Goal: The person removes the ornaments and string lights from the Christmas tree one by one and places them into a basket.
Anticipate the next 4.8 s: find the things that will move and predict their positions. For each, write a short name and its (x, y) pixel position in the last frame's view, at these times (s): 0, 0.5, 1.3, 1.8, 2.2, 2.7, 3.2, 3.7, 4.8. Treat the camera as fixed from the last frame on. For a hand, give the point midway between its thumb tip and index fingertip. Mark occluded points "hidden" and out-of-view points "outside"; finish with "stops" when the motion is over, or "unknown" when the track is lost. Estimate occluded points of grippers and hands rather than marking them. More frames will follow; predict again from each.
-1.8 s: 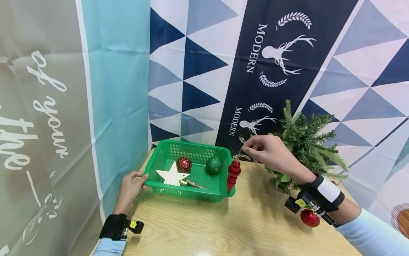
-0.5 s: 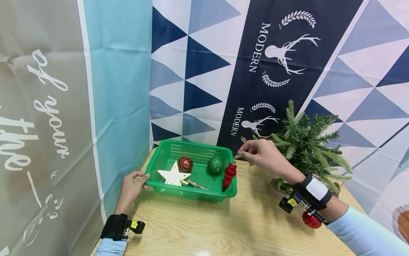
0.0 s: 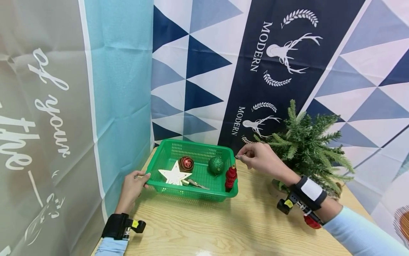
red spindle-shaped ornament: (231, 178) (227, 178) (223, 175) (214, 176) stops
green glitter ball ornament: hidden hidden hidden (313, 198) (313, 198) (313, 198) (316, 198) (331, 193) (325, 196)
right hand: (245, 158) (241, 160) (243, 160) (317, 161) (360, 196) (337, 193) (337, 191) (349, 186) (343, 187)

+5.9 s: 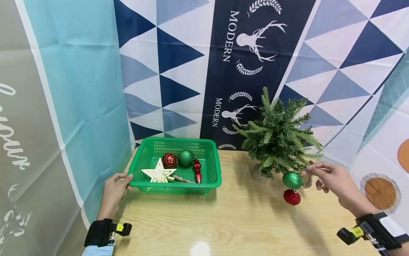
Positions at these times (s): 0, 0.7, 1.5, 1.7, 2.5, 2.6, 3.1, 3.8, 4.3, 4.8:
green glitter ball ornament: (293, 180) (301, 180) (297, 184) (293, 177) (287, 179) (282, 177) (273, 176) (266, 177) (258, 174) (254, 174)
right hand: (313, 170) (316, 164) (313, 168) (312, 168) (300, 163) (298, 163) (288, 161) (278, 160) (272, 159) (267, 160)

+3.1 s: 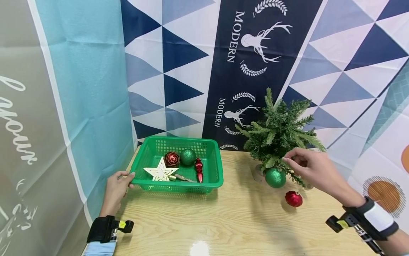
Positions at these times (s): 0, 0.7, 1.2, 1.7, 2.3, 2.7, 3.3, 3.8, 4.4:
green glitter ball ornament: (275, 177) (268, 178) (260, 174) (257, 175) (249, 174) (244, 175) (236, 176) (232, 177) (229, 177)
right hand: (291, 162) (281, 160) (275, 160) (270, 161) (262, 161) (257, 161) (250, 162) (244, 164) (240, 164)

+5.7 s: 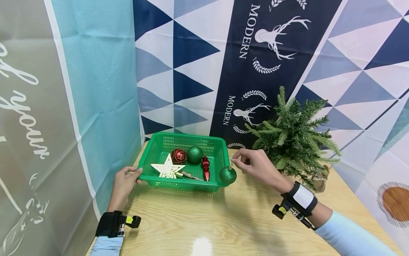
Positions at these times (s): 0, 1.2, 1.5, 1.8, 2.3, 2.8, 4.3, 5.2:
green glitter ball ornament: (228, 175) (221, 174) (219, 174) (217, 173) (215, 174) (216, 178) stops
flat white figure ornament with brown hat: (320, 180) (320, 180) (320, 180) (320, 180) (320, 180) (320, 180) (323, 179) (329, 174)
right hand: (240, 163) (231, 161) (228, 161) (226, 163) (225, 168) (232, 174) (343, 165) (351, 156)

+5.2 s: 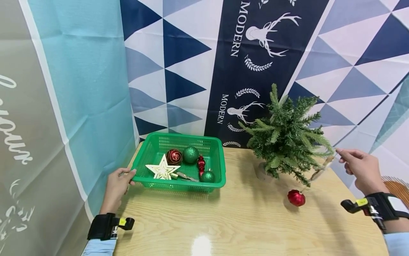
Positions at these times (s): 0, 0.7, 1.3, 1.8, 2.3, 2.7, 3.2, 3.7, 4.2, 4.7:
flat white figure ornament with brown hat: (320, 171) (325, 165) (340, 177) (347, 177) (348, 176) (344, 177) (338, 186) (325, 185) (310, 187) (299, 184)
right hand: (343, 152) (339, 150) (355, 158) (373, 160) (378, 158) (378, 153) (363, 159) (352, 161) (341, 163) (327, 160)

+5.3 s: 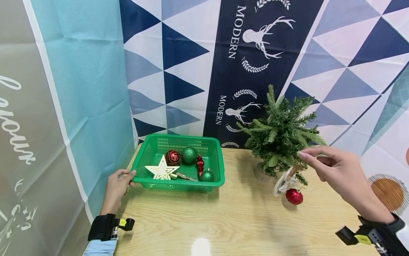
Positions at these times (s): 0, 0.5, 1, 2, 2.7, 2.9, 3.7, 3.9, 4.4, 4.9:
flat white figure ornament with brown hat: (286, 180) (276, 179) (266, 178) (253, 176) (244, 173) (239, 173) (233, 170) (232, 170) (223, 168) (219, 167)
right hand: (309, 158) (300, 155) (290, 154) (269, 153) (259, 152) (256, 150) (248, 148) (246, 147) (238, 145) (233, 145)

